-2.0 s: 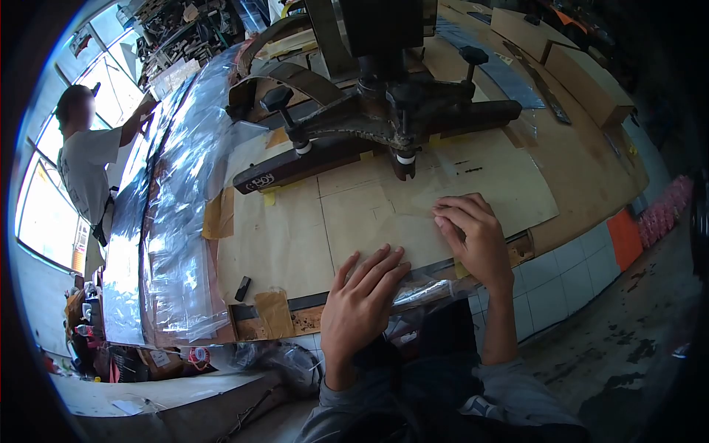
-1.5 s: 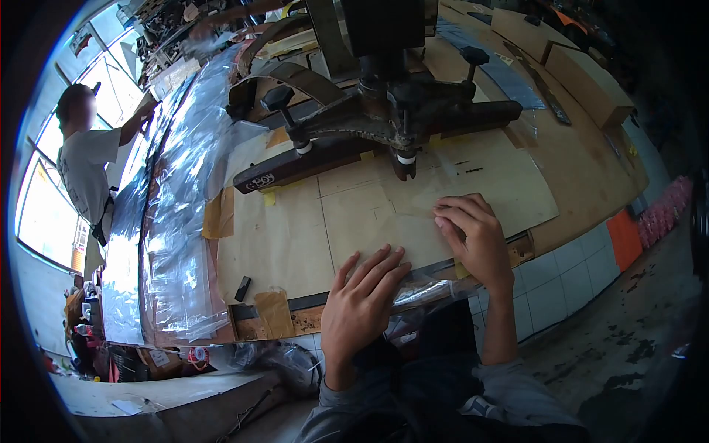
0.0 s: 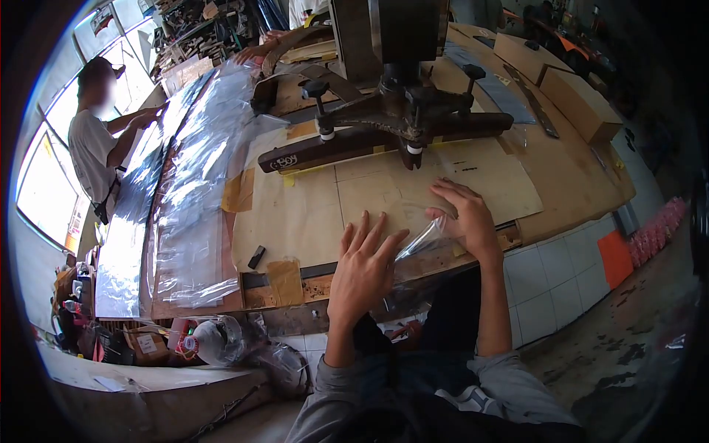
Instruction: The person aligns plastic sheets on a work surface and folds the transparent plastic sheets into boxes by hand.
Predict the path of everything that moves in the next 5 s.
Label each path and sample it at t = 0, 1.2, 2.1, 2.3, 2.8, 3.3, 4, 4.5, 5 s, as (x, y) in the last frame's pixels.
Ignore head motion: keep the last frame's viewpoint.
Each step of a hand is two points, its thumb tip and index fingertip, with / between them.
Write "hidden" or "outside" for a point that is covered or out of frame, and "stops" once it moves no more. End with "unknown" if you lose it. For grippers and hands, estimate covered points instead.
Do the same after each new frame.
thin crinkled clear plastic film: (419, 246) (418, 294) (405, 352) (408, 355) (412, 352) (422, 329) (430, 310) (428, 299) (427, 298)
left hand: (388, 256)/(402, 229) (399, 265)/(400, 264) (396, 277)/(404, 271) (395, 275)/(402, 272) (395, 274)/(401, 273) (395, 275)/(400, 271) (391, 274)/(400, 270) (381, 277)/(401, 266) (381, 280)/(405, 262)
right hand: (429, 211)/(435, 187) (443, 279)/(449, 273) (442, 218)/(450, 188) (446, 215)/(453, 189) (447, 216)/(450, 193) (441, 213)/(440, 205) (444, 217)/(444, 195) (454, 200)/(477, 173) (429, 217)/(442, 195)

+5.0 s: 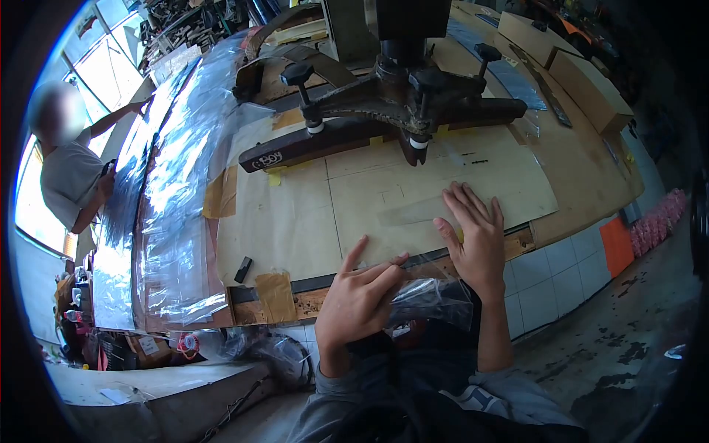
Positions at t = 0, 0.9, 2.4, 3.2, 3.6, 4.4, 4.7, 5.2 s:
transparent plastic box sheet: (423, 238) (424, 238) (407, 299) (428, 327) (463, 297) (551, 326) (586, 360) (444, 342)
thin crinkled clear plastic film: (430, 301) (431, 301) (412, 351) (433, 349) (458, 315) (408, 325) (417, 316) (357, 321)
left hand: (380, 295)/(408, 276) (376, 298)/(406, 274) (391, 312)/(385, 308) (407, 331)/(395, 325) (470, 309)/(437, 258) (419, 339)/(430, 356) (411, 314)/(419, 315) (359, 333)/(373, 317)
right hand: (435, 222)/(449, 194) (543, 176)/(547, 180) (421, 318)/(437, 272) (465, 325)/(472, 298) (471, 324)/(521, 243) (614, 322)/(607, 312) (647, 365)/(636, 360) (476, 332)/(474, 319)

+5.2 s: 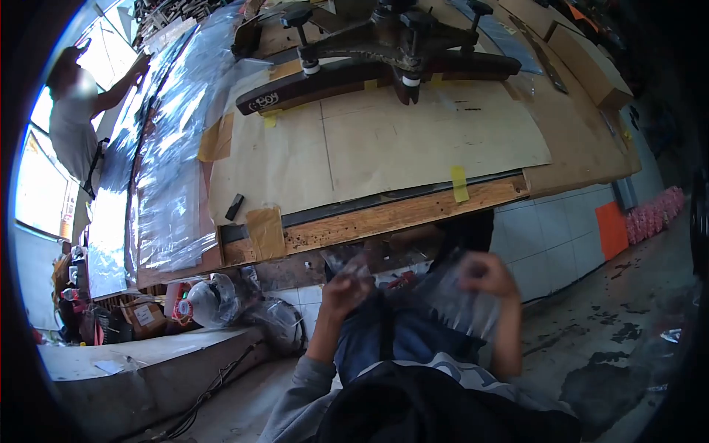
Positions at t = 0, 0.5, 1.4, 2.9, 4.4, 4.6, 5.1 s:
transparent plastic box sheet: (438, 290) (427, 237) (415, 159) (411, 191) (414, 192) (421, 194) (444, 183)
left hand: (350, 278)/(365, 263) (404, 251)/(410, 211) (405, 192)/(393, 152) (407, 192)/(406, 175) (400, 184)/(396, 171) (402, 189)/(398, 178) (439, 230)/(426, 179)
right hand: (471, 282)/(468, 269) (459, 255)/(456, 239) (428, 152)/(433, 123) (415, 184)/(408, 153) (421, 187)/(430, 166) (436, 187)/(442, 171) (475, 151)/(478, 146)

